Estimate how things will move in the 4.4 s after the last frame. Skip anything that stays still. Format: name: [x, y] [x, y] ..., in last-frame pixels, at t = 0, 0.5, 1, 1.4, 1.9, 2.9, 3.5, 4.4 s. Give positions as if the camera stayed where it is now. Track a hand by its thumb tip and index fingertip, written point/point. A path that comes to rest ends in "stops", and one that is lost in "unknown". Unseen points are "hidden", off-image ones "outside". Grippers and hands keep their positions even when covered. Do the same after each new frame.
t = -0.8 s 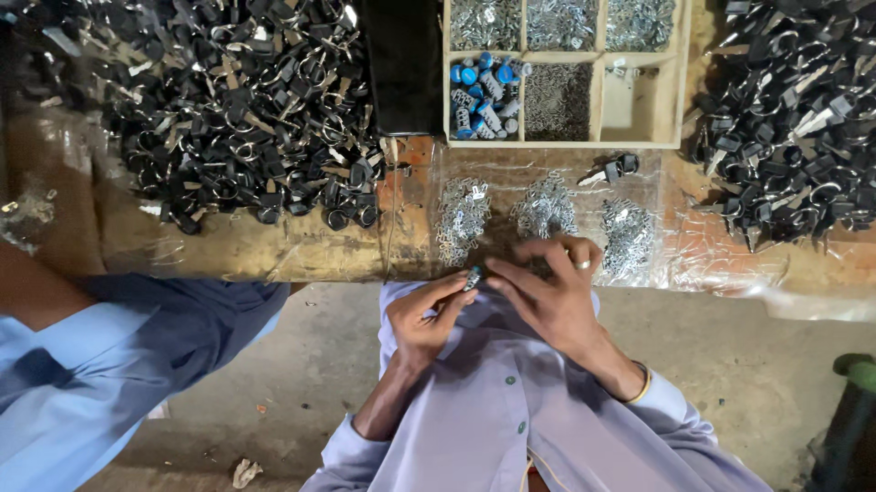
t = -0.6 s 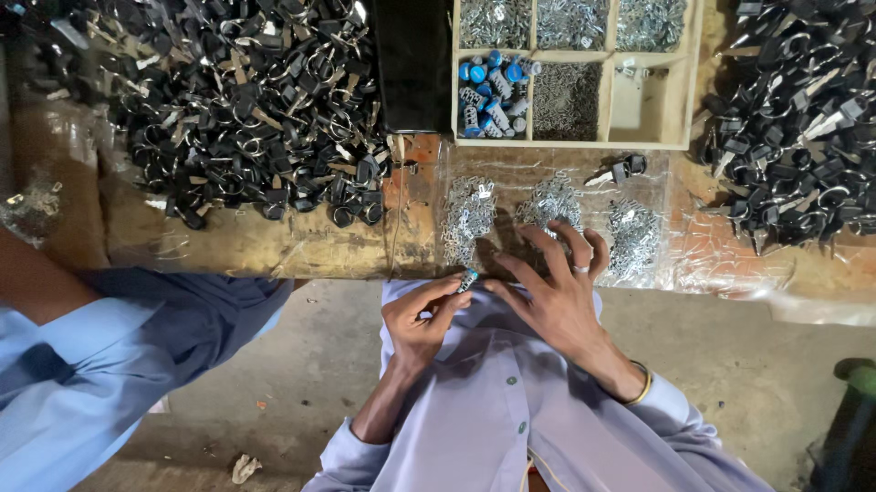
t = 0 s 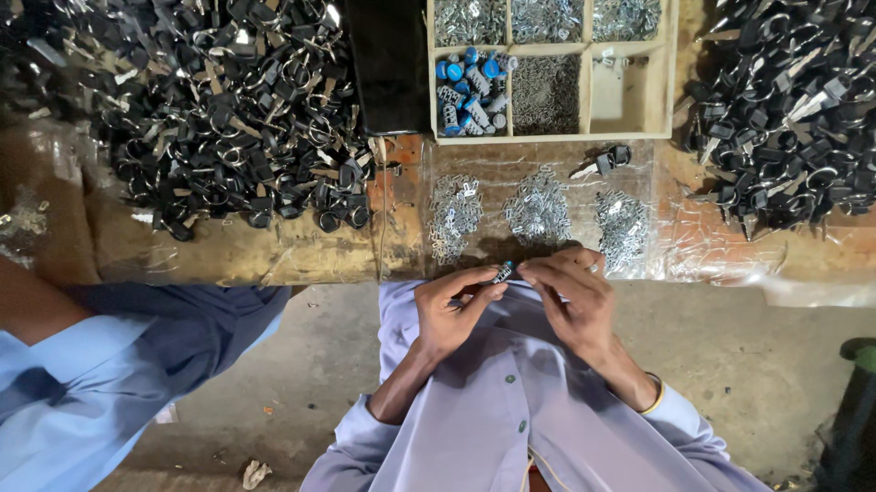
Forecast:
blue-capped lock cylinder: [502, 272] [507, 273] [520, 276] [520, 275] [520, 273] [507, 272] [517, 269] [507, 269]
right hand: [528, 278]/[525, 268] [514, 289]/[522, 277] [533, 294]/[535, 285] [539, 290]/[533, 279] [523, 293]/[529, 281] [574, 296]/[567, 281] [523, 290]/[533, 274] [539, 239]/[546, 211]

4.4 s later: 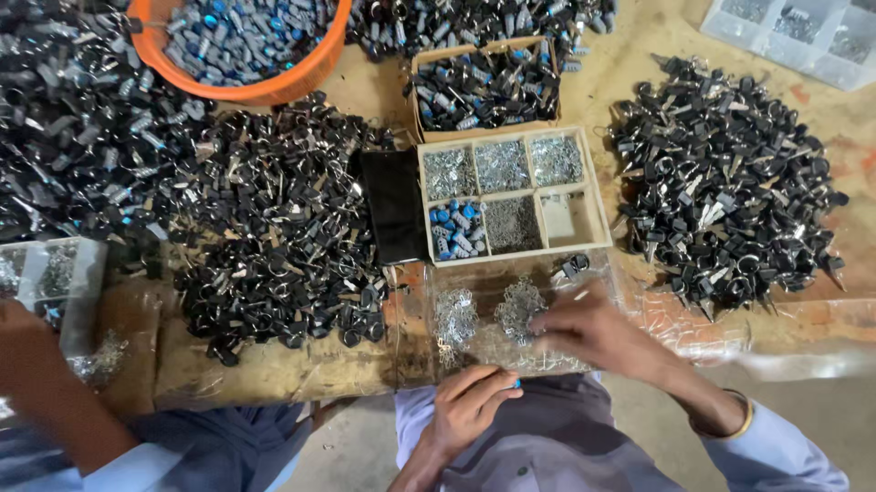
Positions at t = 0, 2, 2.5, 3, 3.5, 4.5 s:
blue-capped lock cylinder: hidden hidden hidden hidden [486, 214] [510, 228]
left hand: [514, 391]/[509, 378] [512, 392]/[497, 379] [472, 356]/[465, 349] [477, 240]/[470, 225] [491, 221]/[484, 211] [509, 239]/[505, 220]

